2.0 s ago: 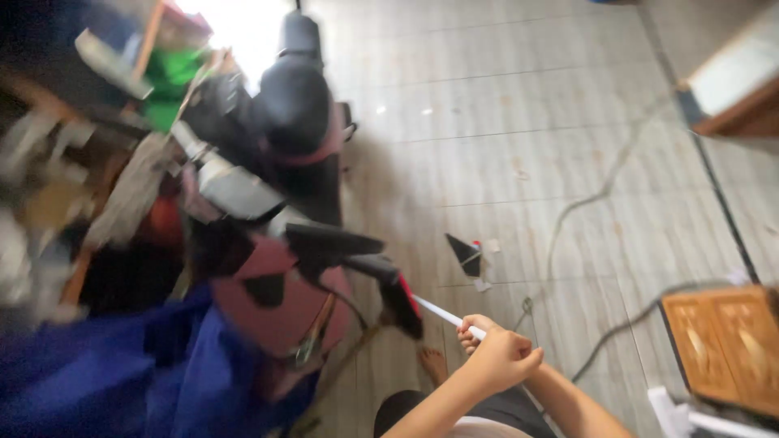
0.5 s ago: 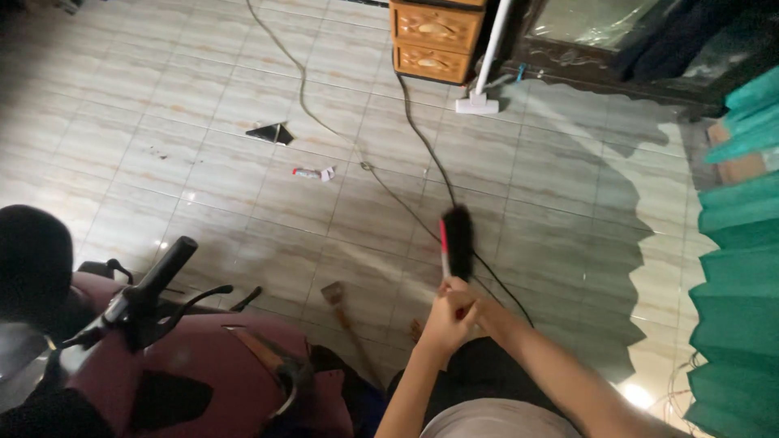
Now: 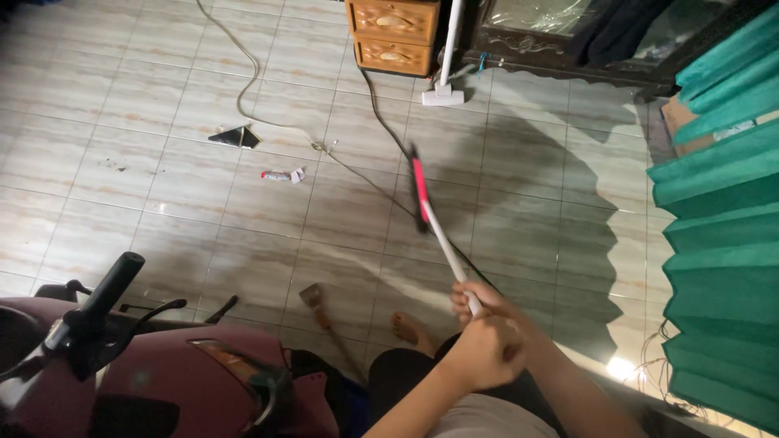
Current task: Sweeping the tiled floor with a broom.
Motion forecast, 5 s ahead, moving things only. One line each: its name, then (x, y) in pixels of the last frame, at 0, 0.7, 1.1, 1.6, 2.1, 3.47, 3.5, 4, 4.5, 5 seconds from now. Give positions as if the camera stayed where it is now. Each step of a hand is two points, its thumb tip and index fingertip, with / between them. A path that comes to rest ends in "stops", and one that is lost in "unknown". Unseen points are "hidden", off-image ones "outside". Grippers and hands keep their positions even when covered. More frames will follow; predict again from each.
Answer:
broom with white handle and pink-black head: (438, 231) (390, 239) (434, 232) (394, 235) (497, 161) (556, 27) (559, 25) (486, 21) outside (496, 0)
left hand: (523, 355)/(516, 354) (475, 301)/(459, 310) (468, 309)/(453, 321) (464, 299)/(458, 304) (574, 239)/(559, 243) (622, 38)/(613, 48) (617, 36)/(606, 48) outside outside outside
right hand: (455, 286)/(462, 294) (410, 274)/(415, 275) (424, 285)/(429, 290) (406, 279)/(411, 282) (505, 215)/(512, 222) (556, 79)/(569, 81) (556, 76)/(572, 77) (496, 44)/(500, 52) (509, 5)/(519, 1) (547, 13)/(540, 17)

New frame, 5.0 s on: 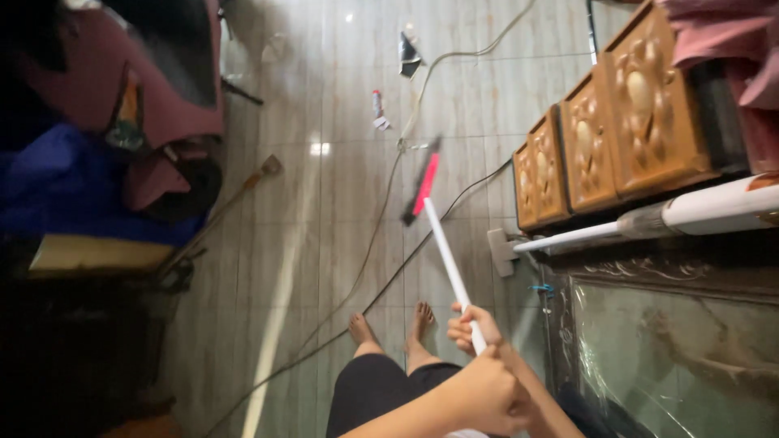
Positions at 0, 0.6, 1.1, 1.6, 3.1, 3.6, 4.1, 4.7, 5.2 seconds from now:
broom with white handle and pink-black head: (441, 237) (401, 259) (405, 229) (404, 271) (466, 219) (492, 262) (501, 177) (447, 122) (473, 162)
left hand: (522, 419)/(512, 411) (459, 335)/(441, 344) (499, 380)/(479, 386) (485, 331)/(472, 334) (517, 381)/(484, 380) (536, 339)/(509, 332) (501, 276)/(473, 267) (464, 196)/(454, 196) (444, 194)/(421, 193)
right hand: (464, 316)/(459, 308) (416, 300)/(425, 304) (441, 304)/(438, 297) (434, 296)/(440, 300) (467, 291)/(469, 289) (480, 295)/(483, 304) (471, 225)/(473, 234) (436, 177)/(435, 177) (432, 206)/(437, 214)

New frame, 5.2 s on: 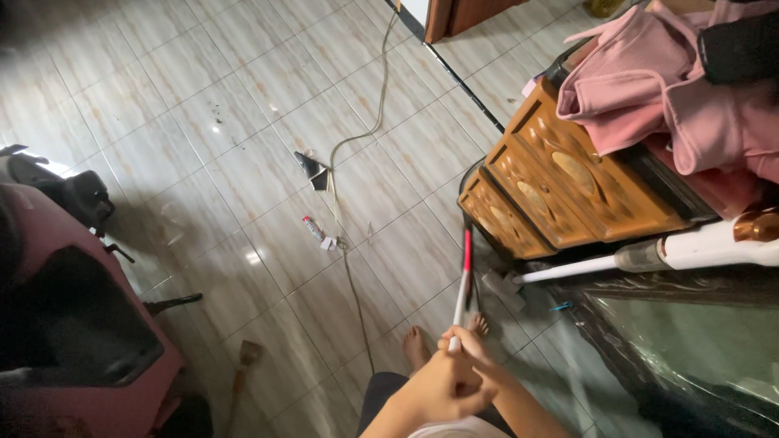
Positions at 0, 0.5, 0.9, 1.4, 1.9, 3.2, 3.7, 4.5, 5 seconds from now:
broom with white handle and pink-black head: (463, 290) (422, 232) (446, 314) (411, 369) outside outside outside outside outside
left hand: (488, 401)/(459, 404) (494, 339)/(480, 337) outside outside outside outside outside outside outside
right hand: (441, 330)/(450, 335) (438, 280)/(440, 281) (449, 356)/(459, 365) (439, 380)/(448, 382) outside outside outside outside outside

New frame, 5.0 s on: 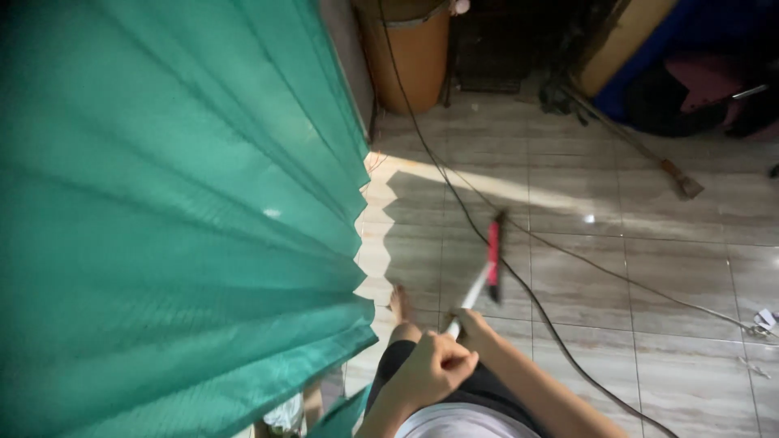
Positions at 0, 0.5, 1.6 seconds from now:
broom with white handle and pink-black head: (480, 282) (356, 211) (421, 195)
left hand: (477, 359)/(460, 370) (444, 245)/(439, 250) (444, 214)/(422, 226)
right hand: (451, 312)/(450, 319) (386, 231)/(389, 237) (407, 239)/(407, 245)

